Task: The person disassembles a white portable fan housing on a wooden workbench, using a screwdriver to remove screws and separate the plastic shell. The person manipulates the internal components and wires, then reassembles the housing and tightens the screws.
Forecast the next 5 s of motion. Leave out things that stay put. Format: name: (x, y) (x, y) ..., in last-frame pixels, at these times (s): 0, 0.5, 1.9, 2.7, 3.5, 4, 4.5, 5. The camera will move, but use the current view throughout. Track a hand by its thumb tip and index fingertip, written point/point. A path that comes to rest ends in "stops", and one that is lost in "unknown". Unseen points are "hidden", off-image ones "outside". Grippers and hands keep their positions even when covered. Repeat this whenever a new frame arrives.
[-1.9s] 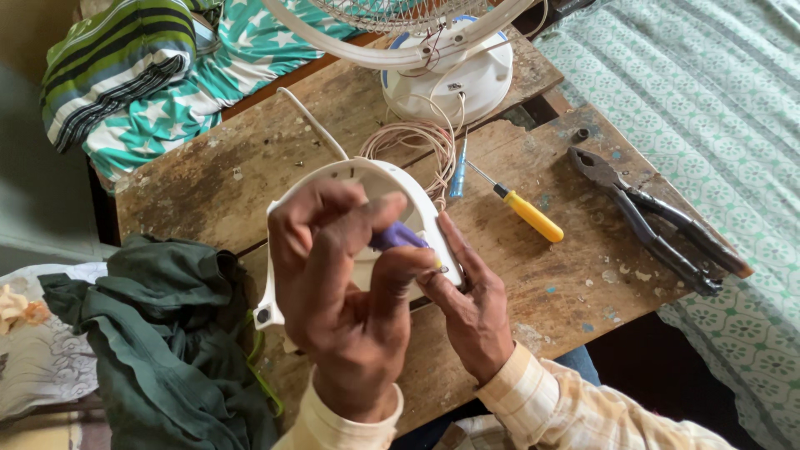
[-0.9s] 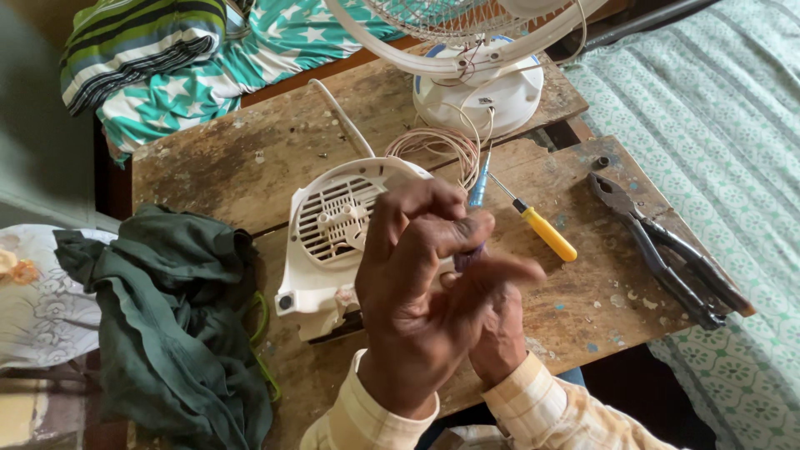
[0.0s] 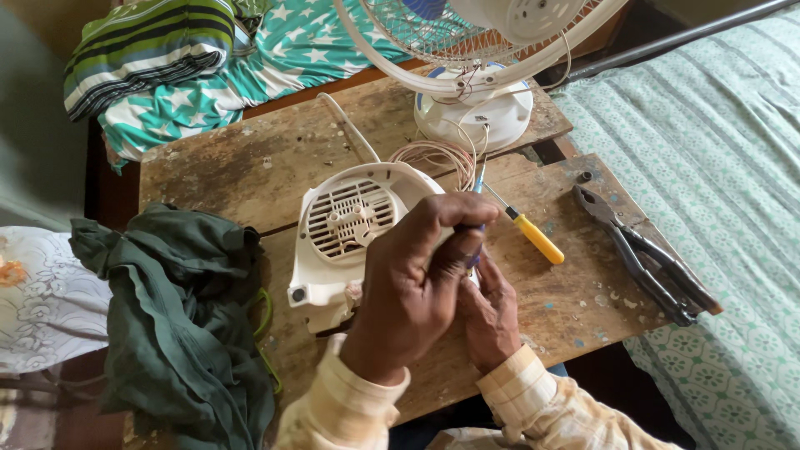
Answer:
purple-handled screwdriver: (475, 254) (480, 239) (497, 249) hidden hidden (484, 242) hidden hidden
left hand: (487, 239)/(485, 213) (468, 214)/(487, 222) (474, 188)/(493, 228) (485, 190)/(493, 251) (476, 176)/(482, 246) (455, 195)/(483, 229) (490, 175)/(465, 238) (478, 215)/(497, 245)
right hand: (462, 274)/(460, 246) (454, 272)/(458, 237) (445, 281)/(460, 240) (452, 275)/(450, 249) (458, 278)/(456, 256) (468, 267)/(462, 242) (449, 279)/(449, 260) (468, 272)/(448, 254)

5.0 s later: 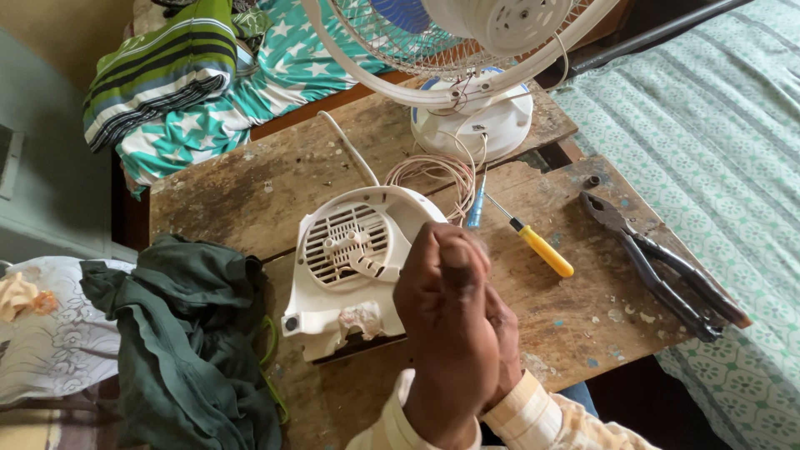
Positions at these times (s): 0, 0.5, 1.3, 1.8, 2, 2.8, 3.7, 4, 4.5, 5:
white plastic fan housing: (372, 269) (368, 256) (369, 261) (365, 262) (363, 260) (382, 267) (368, 252) (374, 244) (383, 237) (364, 255)
purple-handled screwdriver: hidden hidden hidden (463, 298) (464, 299) (330, 325) (345, 291) (317, 270) (346, 279) (331, 329)
left hand: (452, 249)/(480, 276) (487, 228)/(442, 282) (471, 223)/(448, 287) (470, 215)/(444, 284) (460, 205)/(440, 278) (333, 209)/(332, 274) (387, 276)/(371, 267) (363, 243)/(361, 245) (389, 256)/(360, 239) (363, 326)/(359, 310)
right hand: (467, 290)/(446, 271) (451, 299)/(452, 281) (452, 302)/(452, 282) (452, 300)/(452, 271) (450, 301)/(452, 266) (450, 298)/(461, 250) (427, 299)/(421, 258) (413, 286)/(428, 229) (415, 281)/(432, 228) (412, 303)/(407, 293)

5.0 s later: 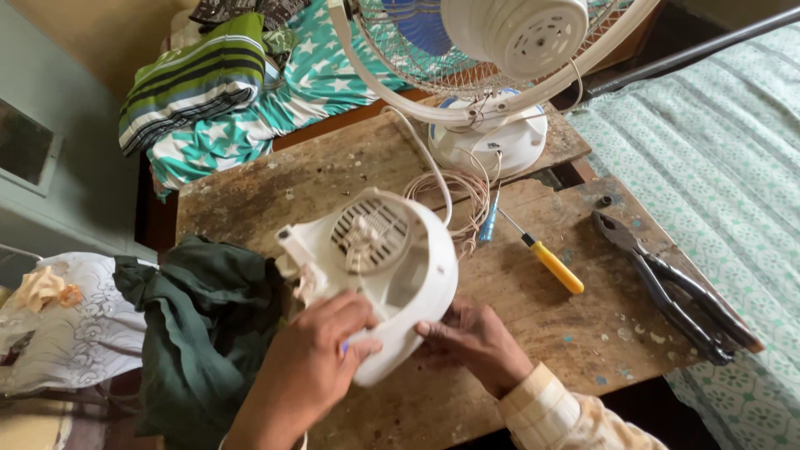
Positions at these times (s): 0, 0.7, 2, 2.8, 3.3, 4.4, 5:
white plastic fan housing: (379, 275) (365, 295) (372, 312) stops
purple-handled screwdriver: (344, 346) hidden hidden (342, 386) stops
small screw: hidden hidden (355, 180) (428, 253) stops
left hand: (375, 345)/(372, 329) (391, 371)/(383, 329) (381, 375)/(386, 355) (358, 379)/(375, 348) stops
right hand: (423, 325)/(418, 315) (459, 298)/(460, 297) (363, 179)/(360, 175) (435, 247)/(430, 243) stops

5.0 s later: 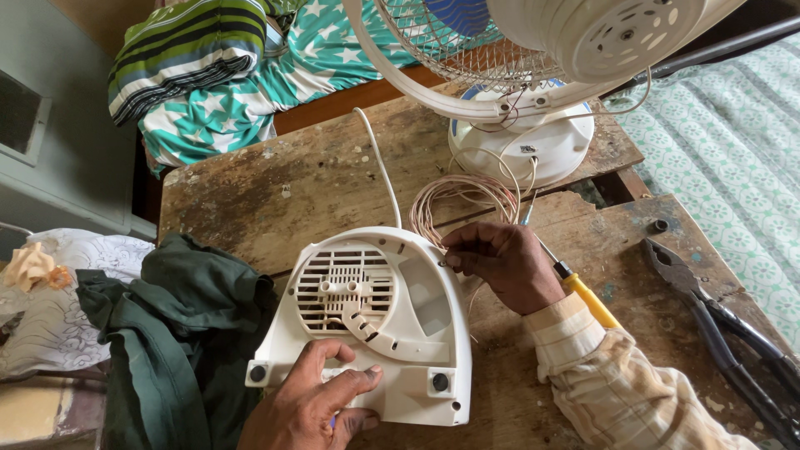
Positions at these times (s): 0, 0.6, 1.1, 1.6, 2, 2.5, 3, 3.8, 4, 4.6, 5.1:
white plastic fan housing: (372, 323) (369, 326) (372, 336) (380, 352) (376, 327) (351, 327) (373, 327) (376, 323) (362, 325) (371, 317) (372, 320)
purple-handled screwdriver: (332, 423) hidden hidden outside outside outside outside outside (476, 385) (493, 391) (493, 419)
left hand: (358, 410)/(374, 374) (362, 395)/(371, 386) (340, 417)/(362, 379) (372, 442)/(380, 402) outside (544, 424)/(500, 420) (666, 394)/(613, 384) (486, 426)/(527, 422) (549, 443)/(511, 412) outside/(570, 443) outside
right hand: (453, 261)/(446, 244) (436, 293)/(427, 228) (428, 322)/(470, 239) (450, 359)/(502, 233) (470, 321)/(465, 211) (467, 330)/(473, 209) (490, 295)/(484, 211) (456, 333)/(483, 214) (460, 336)/(467, 235) (492, 274)/(468, 229) (472, 289)/(468, 224)

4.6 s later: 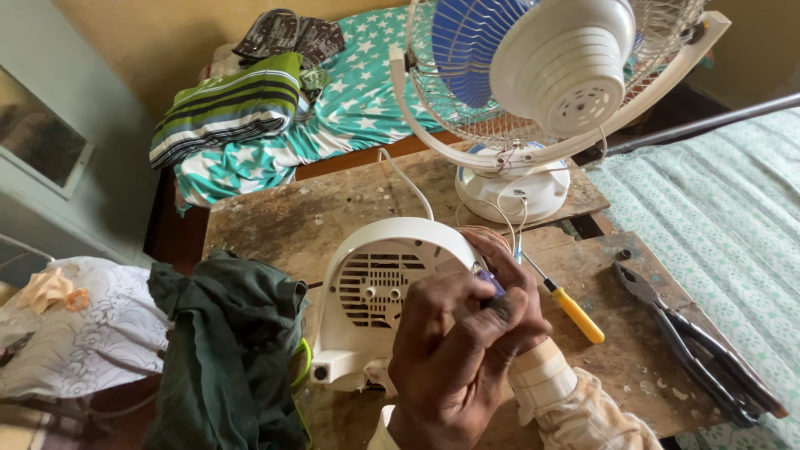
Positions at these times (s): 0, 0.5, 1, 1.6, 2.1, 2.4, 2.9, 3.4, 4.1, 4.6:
white plastic fan housing: (394, 300) (394, 303) (392, 316) (395, 328) (394, 322) (387, 322) (385, 318) (391, 322) (388, 328) (387, 315)
purple-handled screwdriver: (490, 286) (490, 297) (502, 321) (483, 331) (481, 329) (471, 335) (489, 366) (484, 378) (480, 337) (495, 334)
left hand: (542, 326)/(530, 303) (533, 331)/(529, 315) (543, 342)/(535, 338) (517, 388)/(518, 371) (518, 390)/(521, 382) (553, 397)/(538, 374) (545, 403)/(498, 359) (563, 408)/(502, 353) (510, 383)/(510, 356) (520, 345)/(494, 306)
right hand: (487, 267)/(469, 239) (472, 278)/(469, 237) (488, 280)/(467, 251) (485, 321)/(477, 276) (469, 299)/(470, 250) (468, 304)/(464, 258) (477, 300)/(472, 252) (472, 298)/(469, 247) (462, 307)/(462, 251) (490, 269)/(456, 249)

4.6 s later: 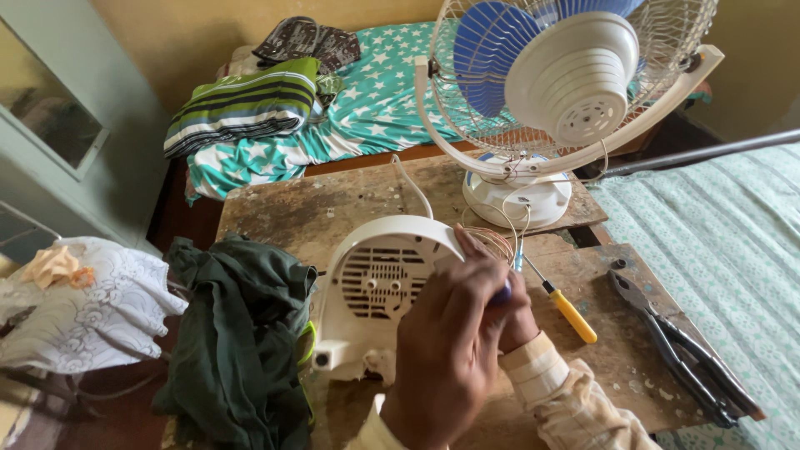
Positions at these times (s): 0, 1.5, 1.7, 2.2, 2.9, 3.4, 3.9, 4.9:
purple-handled screwdriver: (500, 291) hidden (476, 217) (481, 212) (467, 234) (476, 226) (474, 206) (480, 217)
left hand: (521, 302)/(501, 265) (457, 218)/(466, 196) (465, 213)/(473, 195) (475, 210)/(481, 195) (472, 206)/(474, 199) (475, 213)/(484, 202) (481, 209)/(472, 193) (484, 205)/(483, 190)
right hand: (490, 257)/(460, 239) (464, 238)/(467, 179) (462, 232)/(474, 180) (466, 234)/(483, 165) (468, 238)/(480, 169) (465, 231)/(477, 182) (472, 234)/(482, 169) (471, 224)/(477, 185)

